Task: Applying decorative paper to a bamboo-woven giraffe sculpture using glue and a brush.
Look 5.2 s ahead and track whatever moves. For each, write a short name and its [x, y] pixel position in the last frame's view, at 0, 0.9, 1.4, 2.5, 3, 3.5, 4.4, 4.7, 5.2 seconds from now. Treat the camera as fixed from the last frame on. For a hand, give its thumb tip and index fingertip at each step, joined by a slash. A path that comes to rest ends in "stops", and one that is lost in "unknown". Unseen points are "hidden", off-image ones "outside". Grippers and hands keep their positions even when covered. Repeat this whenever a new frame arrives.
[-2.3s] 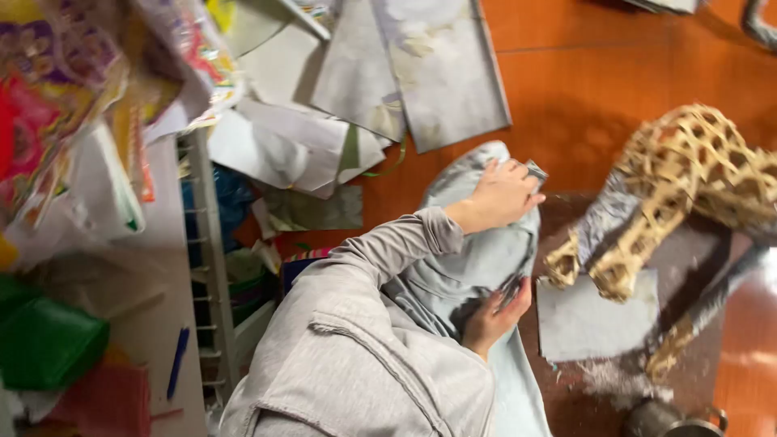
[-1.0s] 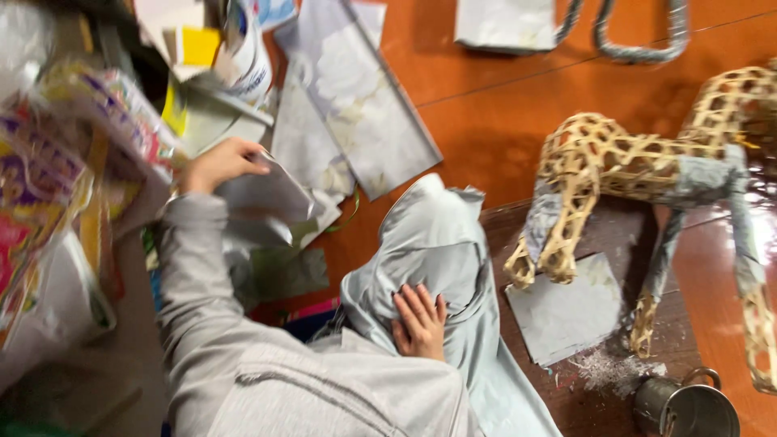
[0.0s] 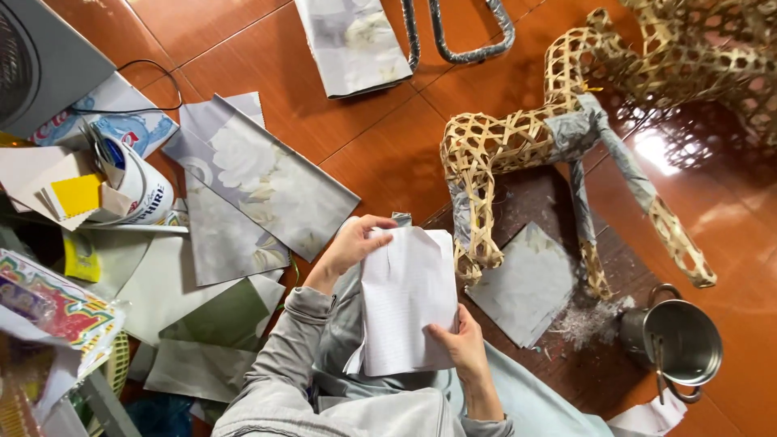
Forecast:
white lined notebook: [408, 300] [411, 304] [400, 307] [413, 315] [413, 319] [423, 321] [409, 310] [402, 301] [428, 274]
left hand: [391, 239]/[393, 227] [362, 265]/[363, 259] [360, 264]/[365, 252] [362, 277]/[368, 271] [375, 277]/[376, 269] [371, 284]/[386, 250] [375, 250]/[385, 240] [395, 254]/[395, 266] [401, 244]/[404, 236]
right hand: [430, 326]/[436, 304] [435, 328]/[448, 310] [445, 316]/[430, 304] [453, 310]/[420, 307] [426, 315]/[410, 301] [451, 302]/[429, 276] [426, 324]/[409, 309] [415, 350]/[398, 333] [446, 345]/[452, 307]

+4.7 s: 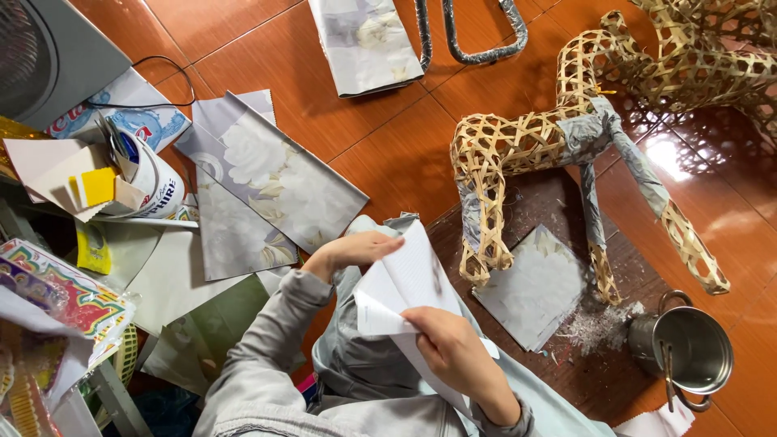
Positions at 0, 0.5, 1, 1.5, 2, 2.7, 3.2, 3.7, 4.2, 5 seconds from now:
white lined notebook: [410, 285] [437, 255] [451, 194] [442, 186] [435, 228] [410, 250] [314, 212] [276, 240] stops
white lined paper sheet: hidden hidden [476, 278] [493, 266] [445, 298] [432, 300] [635, 357] [528, 341] [523, 360] [517, 339]
left hand: [403, 243]/[402, 256] [411, 230]/[414, 224] [404, 237]/[414, 220] [407, 242]/[416, 228] [394, 238]/[399, 226] [359, 244]/[356, 260] [268, 243]/[282, 249] [316, 255]/[315, 257] [501, 347]/[514, 338] [495, 317]/[499, 299]
right hand: [422, 334]/[405, 316] [452, 329]/[460, 293] [491, 286]/[476, 285] [507, 274]/[500, 270] [406, 324]/[411, 310] [401, 317]/[405, 295] [716, 419]/[731, 405] [587, 342]/[589, 329] [574, 376]/[564, 356] [532, 361]/[548, 350]

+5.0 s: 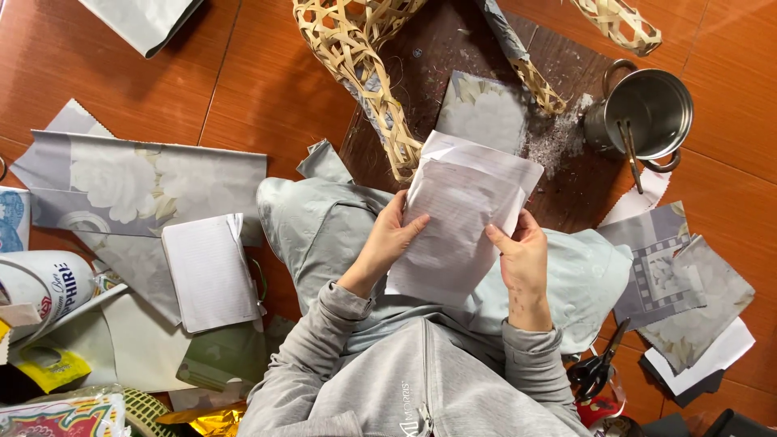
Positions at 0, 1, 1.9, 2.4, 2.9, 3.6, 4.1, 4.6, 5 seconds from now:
white lined paper sheet: [464, 218] [477, 219] [395, 118] [398, 136] [390, 145] [364, 133] [386, 122] [390, 129] [392, 136]
left hand: [430, 216]/[427, 193] [435, 229]/[437, 213] [356, 87]/[354, 113] [358, 97]/[354, 116] [359, 97]/[357, 118] [389, 115]/[358, 94] [402, 115]/[359, 97] [406, 129]/[384, 101] [403, 126]/[388, 109]
right hand: [489, 227]/[499, 206] [520, 200]/[523, 195] [425, 89]/[450, 34] [359, 86]/[372, 53] [379, 75]/[372, 81] [375, 83]/[373, 74] [409, 80]/[377, 90] [396, 62]/[380, 63] [443, 100]/[428, 99]

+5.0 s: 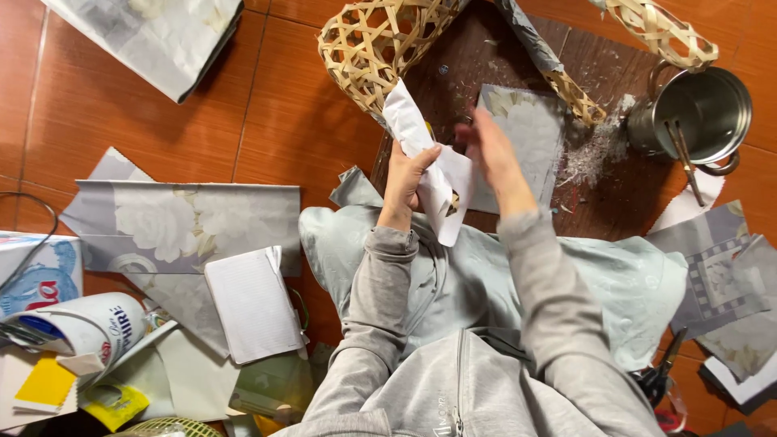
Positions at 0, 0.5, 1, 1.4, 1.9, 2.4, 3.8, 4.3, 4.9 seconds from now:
white lined paper sheet: [425, 158] [420, 151] [421, 145] [417, 133] [417, 132] [416, 136] [412, 131] stops
left hand: [436, 147]/[419, 130] [435, 146]/[417, 133] [440, 163]/[434, 151] [434, 157]/[438, 152] [436, 155]/[433, 145] [435, 152]/[435, 148] [432, 151]/[430, 147] stops
right hand: [475, 116]/[458, 114] [434, 192]/[445, 177] [441, 183]/[445, 177] [440, 186]/[443, 162] [452, 194]/[448, 175] [431, 216]/[447, 186] [435, 214]/[442, 212] [433, 202]/[443, 213] [434, 202]/[452, 192]

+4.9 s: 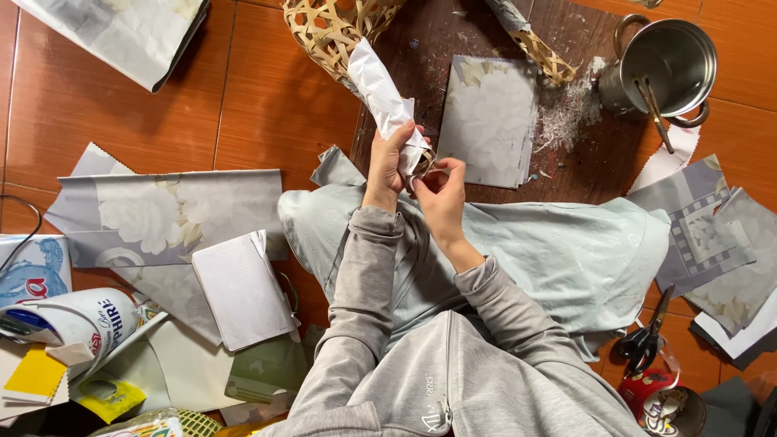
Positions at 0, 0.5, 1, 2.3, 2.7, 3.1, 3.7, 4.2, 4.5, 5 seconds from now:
wooden-handled glue brush: [654, 115] [654, 115] [654, 115] [654, 115] [654, 115] [654, 115] [654, 115] [695, 106] [701, 100] [676, 117]
right hand: [415, 176]/[433, 165] [411, 177]/[442, 143] [409, 170]/[428, 140] [418, 171]/[430, 140] [422, 179]/[440, 137] [421, 177]/[441, 123] [412, 178]/[432, 136] [608, 119]/[612, 110] [681, 124]/[685, 118] [640, 175]/[636, 155]

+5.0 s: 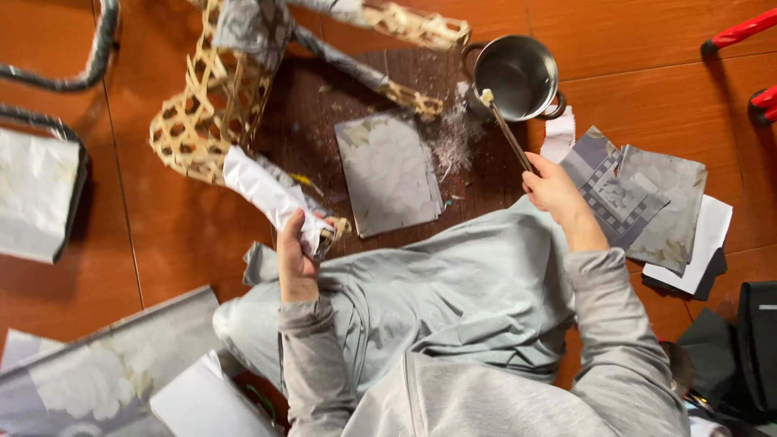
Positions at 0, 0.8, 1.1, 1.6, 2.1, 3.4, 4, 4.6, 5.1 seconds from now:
wooden-handled glue brush: [509, 134] [383, 237] [421, 221] [386, 153] [384, 148] [411, 142] [454, 221] [525, 106] [528, 120]
right hand: [520, 177]/[511, 160] [436, 268]/[415, 246] [461, 260]/[450, 237] [404, 177]/[413, 192] [410, 175]/[413, 172] [440, 166]/[439, 160] [495, 225]/[495, 223] [550, 135]/[552, 140] [375, 236]/[363, 226]

